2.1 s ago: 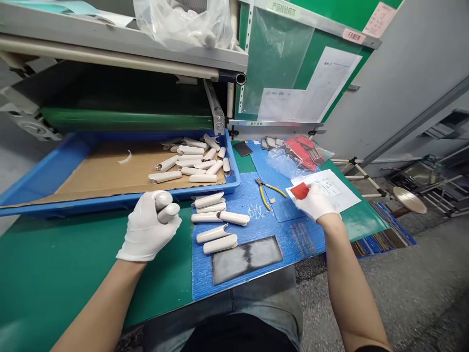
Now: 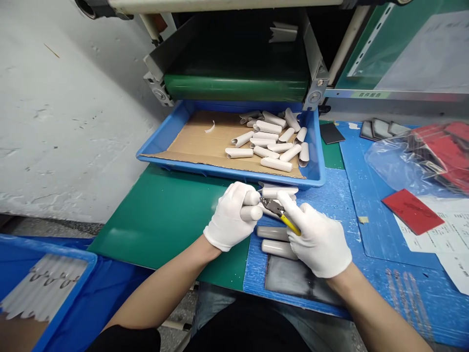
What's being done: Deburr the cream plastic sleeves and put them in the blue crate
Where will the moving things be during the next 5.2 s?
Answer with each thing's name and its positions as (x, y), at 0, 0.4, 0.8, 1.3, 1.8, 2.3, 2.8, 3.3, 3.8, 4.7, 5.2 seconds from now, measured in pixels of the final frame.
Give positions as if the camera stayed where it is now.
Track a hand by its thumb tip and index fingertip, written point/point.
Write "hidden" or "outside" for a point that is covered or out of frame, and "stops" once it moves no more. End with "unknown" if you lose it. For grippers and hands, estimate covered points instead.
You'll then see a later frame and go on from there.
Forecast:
yellow-handled cutting pliers: (282, 214) (279, 218) (278, 219) (294, 210) (291, 212) (316, 199) (330, 193) (323, 211) (331, 221) (332, 222) (328, 203)
cream plastic sleeve: (251, 198) (245, 192) (248, 194) (248, 190) (248, 193) (280, 207) (274, 199) (269, 214) (266, 225) (261, 231) (269, 223)
cream plastic sleeve: (251, 212) (245, 207) (247, 209) (251, 206) (253, 207) (288, 223) (297, 205) (293, 216) (292, 227) (290, 236) (296, 218)
left hand: (254, 204)/(252, 201) (248, 200)/(245, 197) (256, 200)/(248, 197) (255, 201)/(251, 195) (260, 199)/(248, 191) (306, 267)/(283, 211) (281, 214)/(279, 193) (283, 228)/(281, 210) (282, 226)/(284, 215) (282, 233)/(288, 219) (279, 225)/(282, 212)
right hand: (298, 222)/(278, 192) (289, 220)/(273, 194) (279, 226)/(272, 197) (284, 212)/(276, 194) (281, 217)/(275, 197) (296, 209)/(295, 207) (290, 215)/(299, 194) (280, 227)/(287, 203) (280, 236)/(285, 216) (289, 241)/(286, 221) (291, 227)/(289, 206)

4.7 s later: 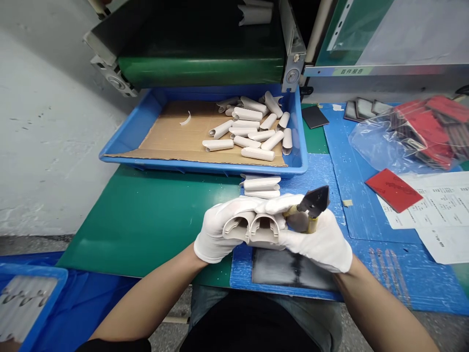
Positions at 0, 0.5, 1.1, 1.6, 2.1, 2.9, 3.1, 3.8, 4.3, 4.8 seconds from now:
yellow-handled cutting pliers: (309, 210) (304, 191) (306, 198) (310, 205) (298, 195) (252, 203) (238, 207) (319, 178) (343, 170) (331, 181)
cream plastic sleeve: (238, 227) (248, 217) (249, 227) (244, 229) (254, 217) (264, 216) (267, 215) (234, 222) (230, 229) (235, 235)
cream plastic sleeve: (265, 230) (272, 210) (273, 218) (271, 222) (275, 209) (289, 205) (291, 204) (262, 221) (257, 228) (264, 238)
left hand: (262, 226)/(265, 211) (260, 218)/(260, 205) (264, 223)/(261, 208) (265, 222)/(262, 208) (259, 218)/(259, 203) (261, 217)/(258, 203) (262, 217)/(258, 202) (260, 221)/(262, 204) (260, 231)/(263, 210) (267, 230)/(279, 226)
right hand: (263, 236)/(262, 214) (266, 220)/(265, 198) (265, 232)/(262, 204) (262, 235)/(266, 213) (263, 220)/(265, 198) (272, 218)/(276, 190) (273, 219)/(278, 190) unknown

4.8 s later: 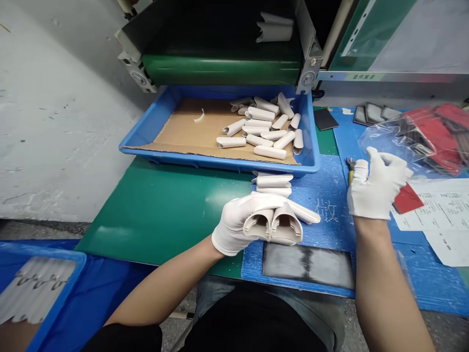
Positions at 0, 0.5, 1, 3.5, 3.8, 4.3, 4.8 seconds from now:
red sanding pad: (407, 198) (407, 198) (407, 198) (409, 189) (306, 210) (298, 231) (302, 218)
cream plastic sleeve: (258, 224) (262, 217) (266, 198) (260, 205) (267, 211) (271, 216) (271, 214)
cream plastic sleeve: (286, 227) (290, 216) (283, 198) (275, 212) (279, 222) (285, 223) (284, 226)
left hand: (287, 221)/(303, 216) (284, 222)/(282, 203) (286, 210)/(282, 178) (287, 216)/(299, 200) (294, 231)/(294, 221) (297, 236)/(296, 221) (297, 237)/(295, 219)
right hand: (358, 163)/(368, 150) (306, 196)/(300, 179) (282, 202)/(285, 206) (376, 195)/(402, 164) (300, 221)/(287, 209) (309, 226)/(291, 221) (309, 224)/(290, 220)

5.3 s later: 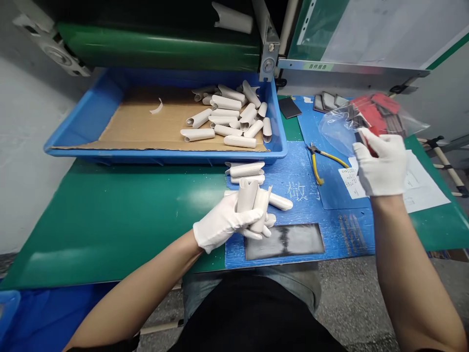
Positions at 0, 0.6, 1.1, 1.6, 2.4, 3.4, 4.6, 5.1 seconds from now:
red sanding pad: (370, 146) (359, 156) (353, 162) stops
cream plastic sleeve: (246, 200) (243, 195) (238, 189) (242, 187) (244, 188) (243, 184) (241, 180) (261, 249)
cream plastic sleeve: (260, 209) (258, 203) (255, 186) (256, 183) hidden (257, 183) (259, 177) (310, 233)
left hand: (273, 210)/(282, 208) (266, 206)/(272, 203) (244, 175)/(258, 172) (242, 180)/(248, 163) (242, 179)/(252, 171) (240, 177)/(245, 173) (252, 187)/(248, 168) (265, 255)/(256, 240)
right hand: (352, 146)/(359, 131) (324, 151)/(317, 147) (250, 184)/(264, 189) (260, 178)/(263, 194) unknown

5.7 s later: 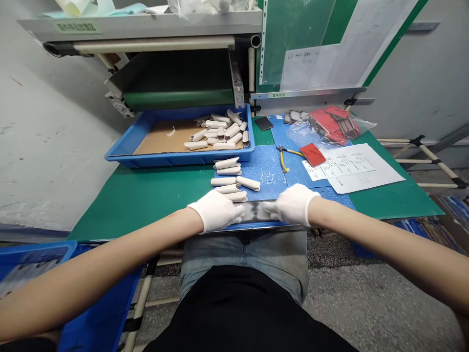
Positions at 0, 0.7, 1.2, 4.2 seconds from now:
left hand: (244, 218)/(239, 216) (228, 216)/(225, 212) (228, 215)/(224, 208) (245, 218)/(241, 212)
right hand: (269, 218)/(271, 214) (278, 209)/(279, 200) (279, 207)/(278, 201) unknown

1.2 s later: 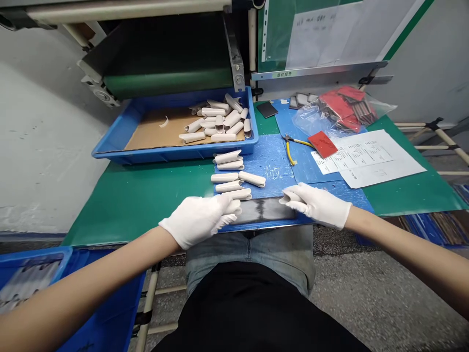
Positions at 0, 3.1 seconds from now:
left hand: (233, 215)/(227, 207) (251, 217)/(246, 210)

